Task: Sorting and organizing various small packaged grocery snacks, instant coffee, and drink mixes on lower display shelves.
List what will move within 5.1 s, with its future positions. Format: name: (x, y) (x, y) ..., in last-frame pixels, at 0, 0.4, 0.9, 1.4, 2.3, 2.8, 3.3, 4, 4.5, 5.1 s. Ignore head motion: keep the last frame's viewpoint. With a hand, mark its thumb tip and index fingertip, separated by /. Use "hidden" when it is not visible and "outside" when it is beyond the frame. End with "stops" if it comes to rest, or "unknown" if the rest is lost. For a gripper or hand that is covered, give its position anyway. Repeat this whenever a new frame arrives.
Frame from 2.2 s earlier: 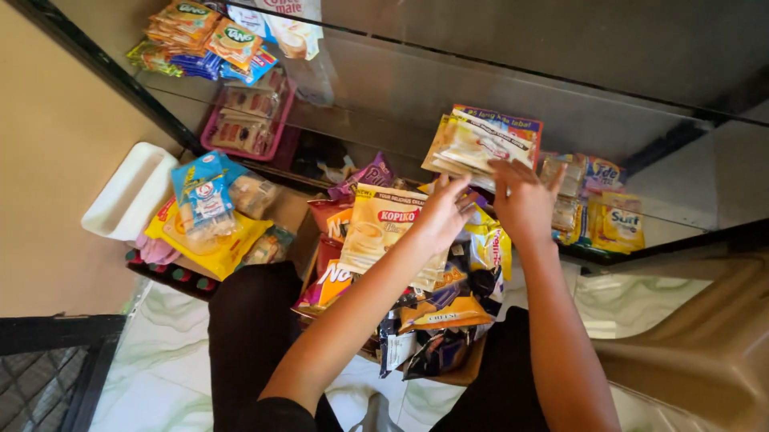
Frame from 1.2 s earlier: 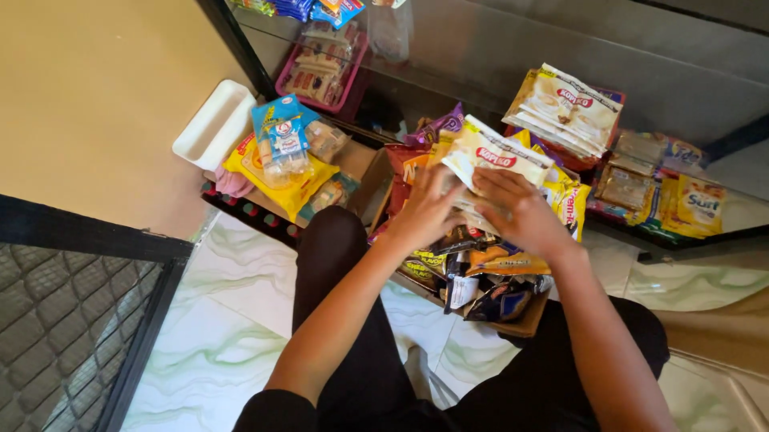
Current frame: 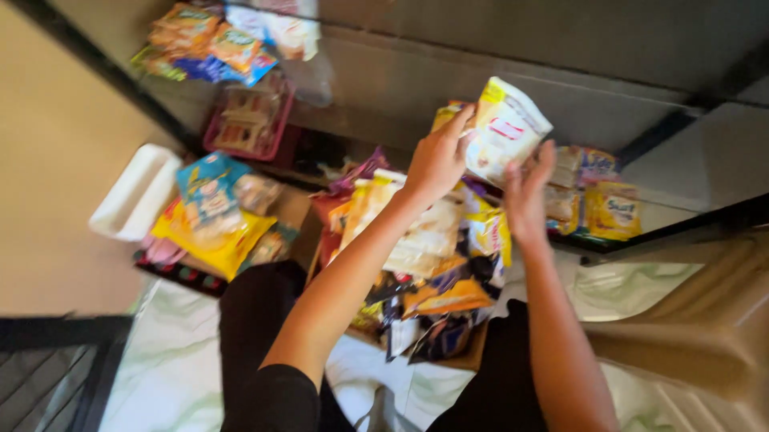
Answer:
cream Kopiko coffee packet: (505, 132) (423, 189) (419, 219) (419, 219) hidden hidden hidden hidden hidden hidden
cream Kopiko coffee packet: hidden (476, 139) (479, 142) (483, 141) (404, 197) (419, 205) (419, 205) hidden hidden hidden
cream Kopiko coffee packet: hidden hidden hidden hidden (476, 141) (476, 141) (483, 144) (406, 182) (421, 199) (421, 199)
left hand: (467, 138)/(469, 108) (387, 204)/(383, 169) (422, 157)/(421, 126) (449, 140)/(431, 128) (377, 205)/(368, 190) (410, 166)/(414, 151) (463, 144)/(464, 128) (378, 189)/(380, 167) (412, 179)/(409, 146) (439, 151)/(428, 135)
right hand: (511, 163)/(549, 140) (462, 202)/(462, 185) (516, 158)/(523, 143) (503, 158)/(530, 148) (443, 210)/(440, 195) (499, 162)/(507, 142) (502, 165)/(512, 154) (429, 200)/(434, 183) (466, 182)/(479, 155) (481, 196)/(493, 160)

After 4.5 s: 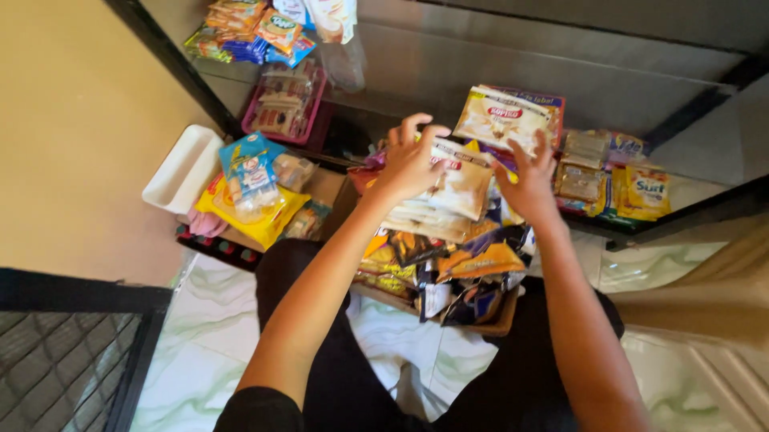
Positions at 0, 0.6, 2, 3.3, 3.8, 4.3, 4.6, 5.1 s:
cream Kopiko coffee packet: (503, 122) (501, 127) (451, 195) hidden hidden hidden hidden hidden
cream Kopiko coffee packet: hidden hidden (506, 129) (439, 158) (446, 170) (443, 176) (451, 179) (449, 192)
left hand: (444, 164)/(442, 131) (466, 143)/(456, 127) (463, 137)/(479, 117) (401, 174)/(403, 156) (416, 185)/(405, 182) (407, 175)/(385, 140) (416, 188)/(406, 148) (422, 195)/(406, 143)
right hand: (495, 168)/(509, 142) (509, 185)/(522, 149) (530, 168)/(534, 155) (473, 183)/(478, 163) (479, 187)/(493, 180) (491, 196)/(502, 169) (485, 182)/(489, 169) (483, 183)/(486, 163)

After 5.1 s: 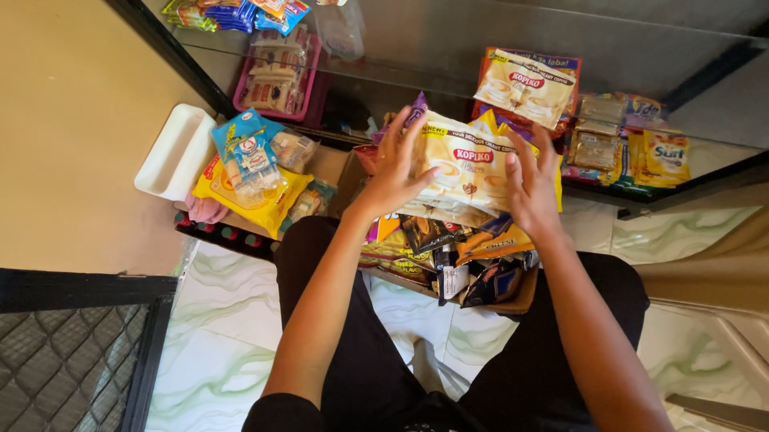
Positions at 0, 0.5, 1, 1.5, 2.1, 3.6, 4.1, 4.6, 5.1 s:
cream Kopiko coffee packet: (524, 89) (524, 89) (523, 89) (531, 71) (468, 166) stops
red and white Coffee-mate pouch: outside outside outside outside outside (373, 22) (436, 45) (271, 137) (206, 261)
left hand: (441, 171)/(424, 116) (442, 142)/(439, 101) (499, 81)/(469, 70) (490, 66)/(481, 13) (441, 164)/(425, 122) (391, 58)/(344, 27) (426, 72)/(405, 63) (301, 146)/(273, 130) (229, 265)/(218, 265)
right hand: (508, 156)/(510, 135) (511, 130)/(504, 117) (539, 116)/(546, 101) (546, 114)/(549, 100) (508, 178)/(500, 164) (395, 0)/outside (470, 51)/(485, 14) (342, 110)/(327, 66) (239, 224)/(235, 223)

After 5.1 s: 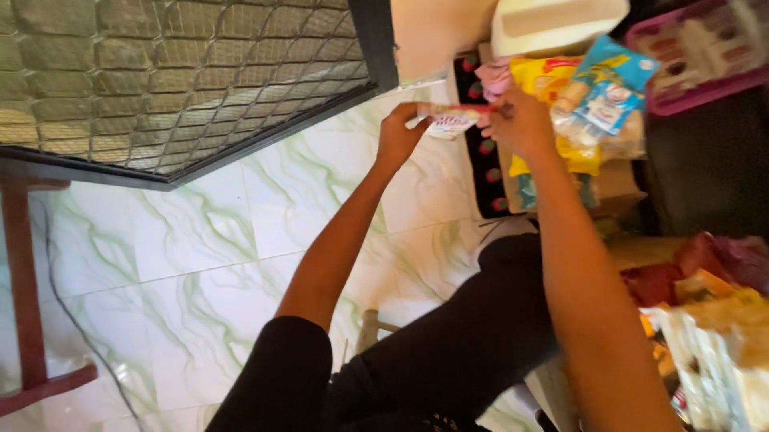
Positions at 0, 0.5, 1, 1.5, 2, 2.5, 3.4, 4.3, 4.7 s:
red and white Coffee-mate pouch: (452, 120) (436, 114) (468, 131) stops
red and white Coffee-mate pouch: hidden hidden hidden outside outside (547, 149) hidden (534, 191) (534, 191)
white rectangular plastic tray: (558, 20) (558, 20) (558, 20) (558, 20) (558, 20) (558, 20) (558, 20) (530, 18) outside
left hand: (433, 121)/(426, 108) (425, 131)/(421, 114) (500, 129)/(493, 96) outside outside (515, 141)/(510, 114) (439, 149)/(423, 115) (445, 22)/(452, 8) outside
right hand: (492, 116)/(490, 110) (469, 116)/(473, 113) (536, 105)/(533, 85) outside outside (585, 157)/(567, 146) (504, 153)/(496, 131) (579, 85)/(657, 35) (760, 207)/outside

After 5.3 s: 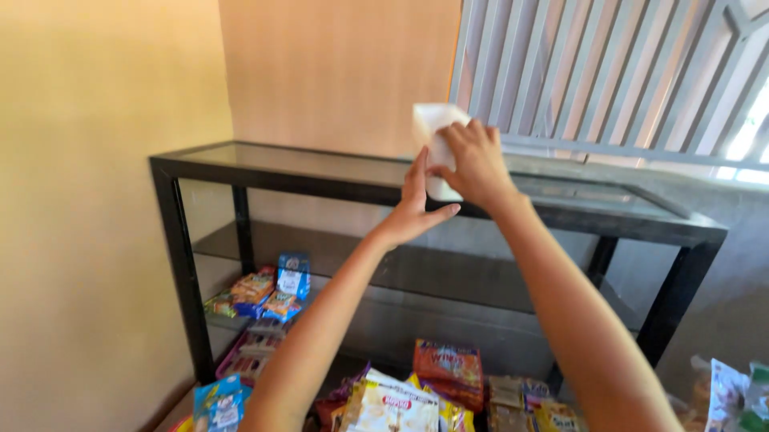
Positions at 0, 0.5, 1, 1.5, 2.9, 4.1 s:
blue Bear Brand milk pouch: (292, 277) (292, 277) (292, 277) (292, 277) (366, 324) (291, 401)
left hand: (456, 210)/(421, 149) (444, 190)/(435, 153) (395, 260)/(389, 222) (284, 363)/(274, 340) (345, 369)/(332, 349) outside
right hand: (427, 171)/(440, 131) (450, 159)/(455, 130) (400, 239)/(386, 218) (331, 342)/(320, 331) (413, 356)/(403, 347) outside/(299, 414)

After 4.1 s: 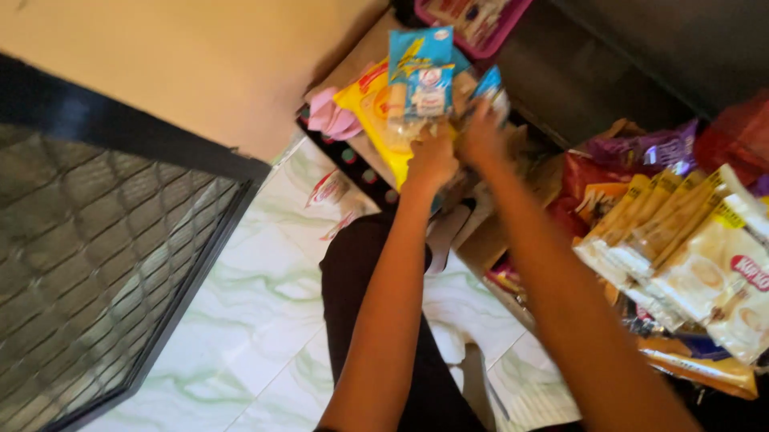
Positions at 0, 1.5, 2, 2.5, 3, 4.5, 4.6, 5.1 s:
cream Kopiko coffee packet: (725, 278) (725, 278) (725, 278) (725, 278) (725, 278) outside outside outside
blue Bear Brand milk pouch: (488, 94) (497, 109) stops
left hand: (450, 158)/(441, 113) outside outside (692, 4)/outside (702, 88)/(733, 9) (704, 248)/(742, 208) (703, 242)/(738, 200) (728, 293)/outside
right hand: (462, 136)/(481, 99) outside outside outside outside outside outside outside

